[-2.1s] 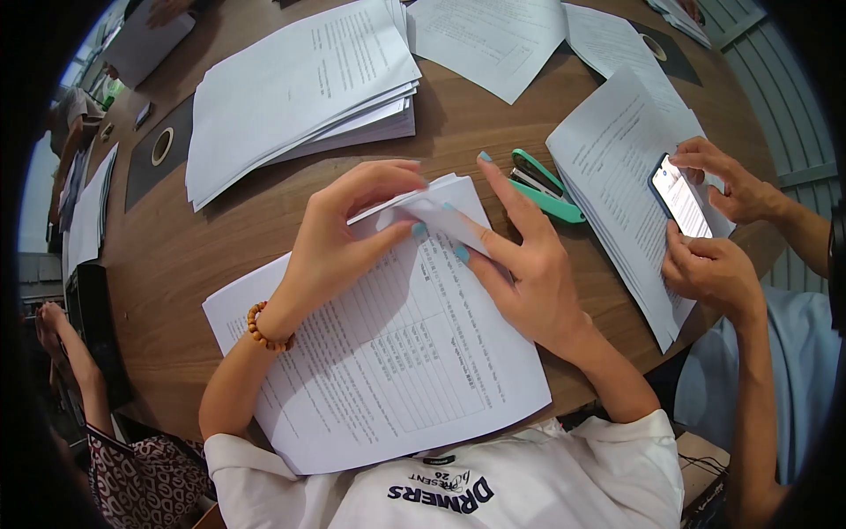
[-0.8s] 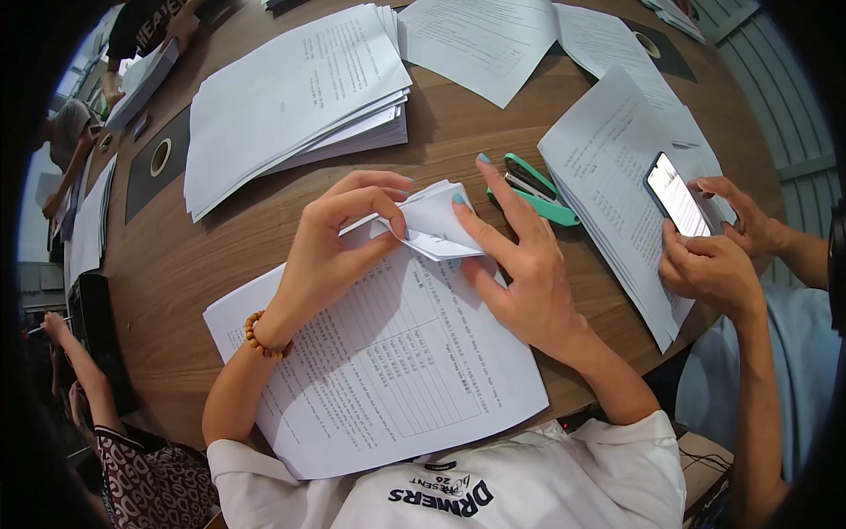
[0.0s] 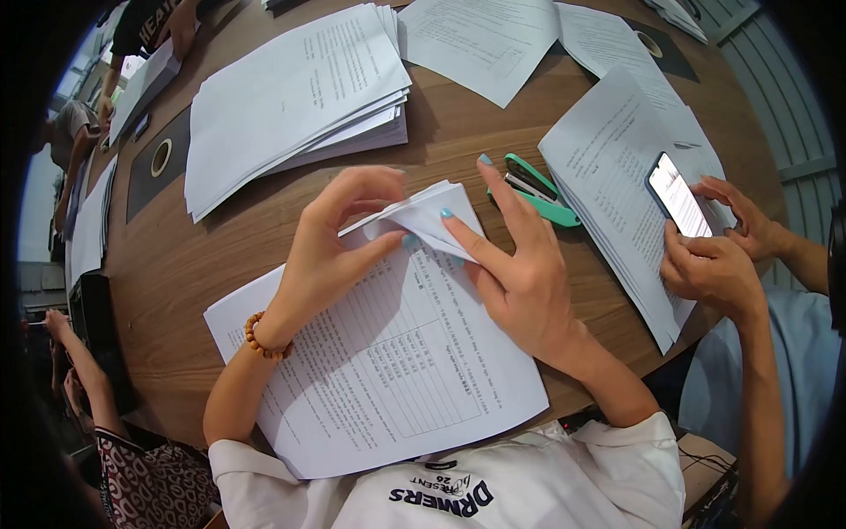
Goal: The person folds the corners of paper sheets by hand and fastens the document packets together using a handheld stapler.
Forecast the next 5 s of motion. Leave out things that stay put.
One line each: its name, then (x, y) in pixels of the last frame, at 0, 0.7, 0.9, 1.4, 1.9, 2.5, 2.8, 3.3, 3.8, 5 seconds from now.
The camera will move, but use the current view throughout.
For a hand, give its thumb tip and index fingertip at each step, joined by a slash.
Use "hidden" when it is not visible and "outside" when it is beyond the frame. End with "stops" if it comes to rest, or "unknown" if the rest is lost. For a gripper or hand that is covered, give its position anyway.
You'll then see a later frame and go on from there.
green handheld stapler: (541, 193) (541, 193) (541, 193) (541, 193) (541, 193) (541, 193) (541, 193) (541, 193) (517, 191) (483, 192)
printed paper packet: (383, 341) (383, 341) (384, 341) (387, 343) (361, 357) (369, 359) (381, 343) (379, 346) (380, 344) hidden
left hand: (399, 241)/(402, 222) (399, 248)/(400, 239) (396, 248)/(397, 239) (389, 247)/(389, 234) (382, 301)/(372, 239) (366, 295)/(366, 235) (398, 217)/(421, 165) (407, 214)/(429, 178) (404, 213)/(423, 179) unknown
right hand: (477, 263)/(450, 219) (465, 266)/(464, 201) (474, 265)/(450, 214) (472, 262)/(473, 198) (463, 354)/(449, 354) (487, 278)/(479, 261) (471, 229)/(465, 209) (468, 233)/(469, 190) (518, 202)/(528, 160) (479, 226)/(493, 180)

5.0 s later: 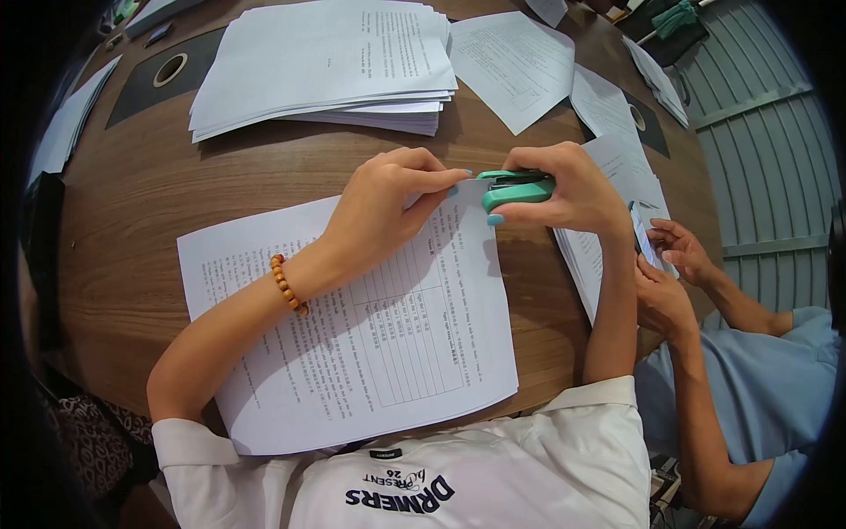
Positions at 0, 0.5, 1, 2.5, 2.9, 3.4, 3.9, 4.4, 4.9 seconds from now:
green handheld stapler: (516, 189) (508, 182) (567, 171) (515, 179) (523, 186) stops
printed paper packet: hidden (355, 317) (349, 302) (337, 64) stops
right hand: (500, 218)/(516, 185) (492, 211)/(506, 186) (595, 161)/(543, 167) (505, 179)/(530, 161) (477, 244)/(494, 196) (475, 250)/(489, 206) (471, 258)/(480, 203) (474, 249)/(486, 199) (478, 246)/(492, 197)

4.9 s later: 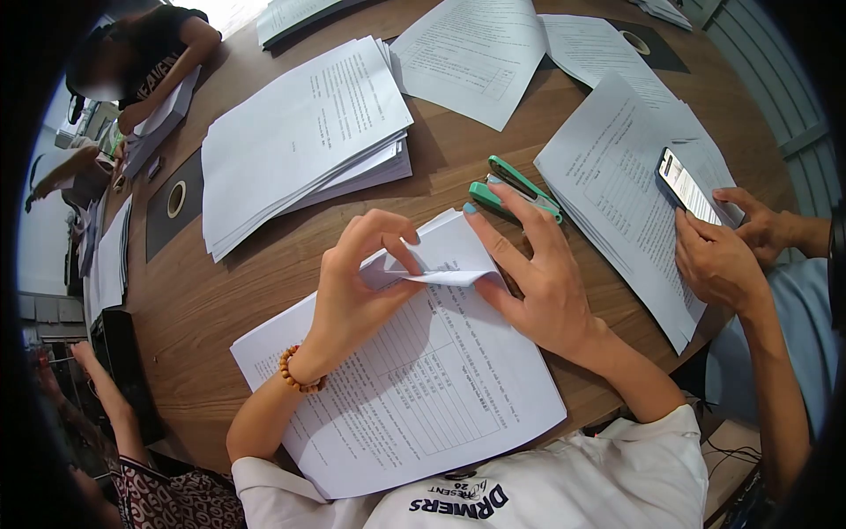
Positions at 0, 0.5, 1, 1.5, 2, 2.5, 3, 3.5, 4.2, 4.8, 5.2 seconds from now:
green handheld stapler: (518, 192) (518, 192) (518, 192) (518, 192) (518, 192) (518, 192) (518, 192) (518, 192) (547, 143) (504, 230) (499, 226)
printed paper packet: (399, 366) (400, 364) (399, 364) (401, 364) (402, 364) (401, 375) (394, 385) (395, 383) (390, 379) stops
left hand: (422, 285)/(416, 272) (414, 292)/(415, 283) (415, 294)/(423, 283) (413, 292)/(420, 278) (407, 291)/(416, 277) (394, 306)/(401, 284) (396, 315)/(403, 312) (398, 282)/(422, 252) (398, 269)/(412, 216) (404, 271)/(419, 226) (404, 273)/(420, 228)
right hand: (481, 282)/(472, 229) (481, 283)/(466, 250) (486, 285)/(472, 234) (485, 281)/(473, 235) (485, 280)/(475, 248) (492, 308)/(488, 306) (486, 345)/(485, 345) (494, 279)/(485, 261) (540, 143)/(536, 134) (494, 261)/(505, 220) (485, 257)/(499, 221)

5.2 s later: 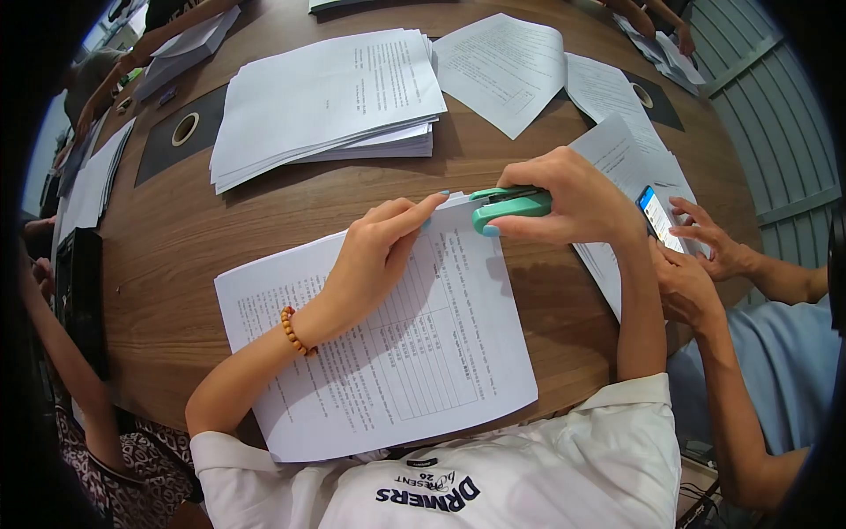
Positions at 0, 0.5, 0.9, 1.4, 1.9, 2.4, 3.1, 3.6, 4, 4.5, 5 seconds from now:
green handheld stapler: (512, 208) (507, 204) (548, 172) (545, 167) (544, 171) (542, 170) (513, 170) (523, 184) stops
printed paper packet: (382, 331) (382, 330) (382, 329) (384, 324) (199, 16) (332, 93) (331, 102) stops
left hand: (417, 234)/(444, 196) (419, 235)/(447, 199) (410, 230)/(444, 191) (321, 262)/(328, 239) (106, 57)/(115, 28) (292, 148)/(311, 131) (399, 209)/(395, 173) (437, 251)/(437, 202) (430, 246)/(442, 202) (433, 246)/(441, 206) (428, 246)/(425, 229)
right hand: (498, 229)/(511, 205) (495, 226)/(508, 202) (560, 168)/(526, 172) (570, 136)/(516, 160) (567, 139)/(514, 162) (560, 142)/(515, 166) (497, 174)/(524, 159) (504, 251)/(497, 218) (499, 250)/(486, 214) (485, 267)/(494, 210) (476, 271)/(480, 222)

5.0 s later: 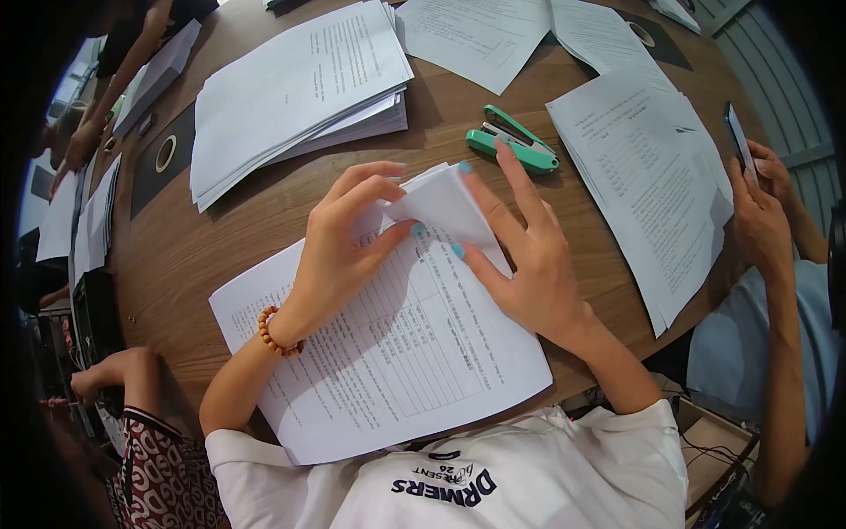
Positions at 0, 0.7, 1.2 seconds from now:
left hand: (407, 229)/(401, 210) (398, 239)/(391, 220) (393, 239)/(391, 222)

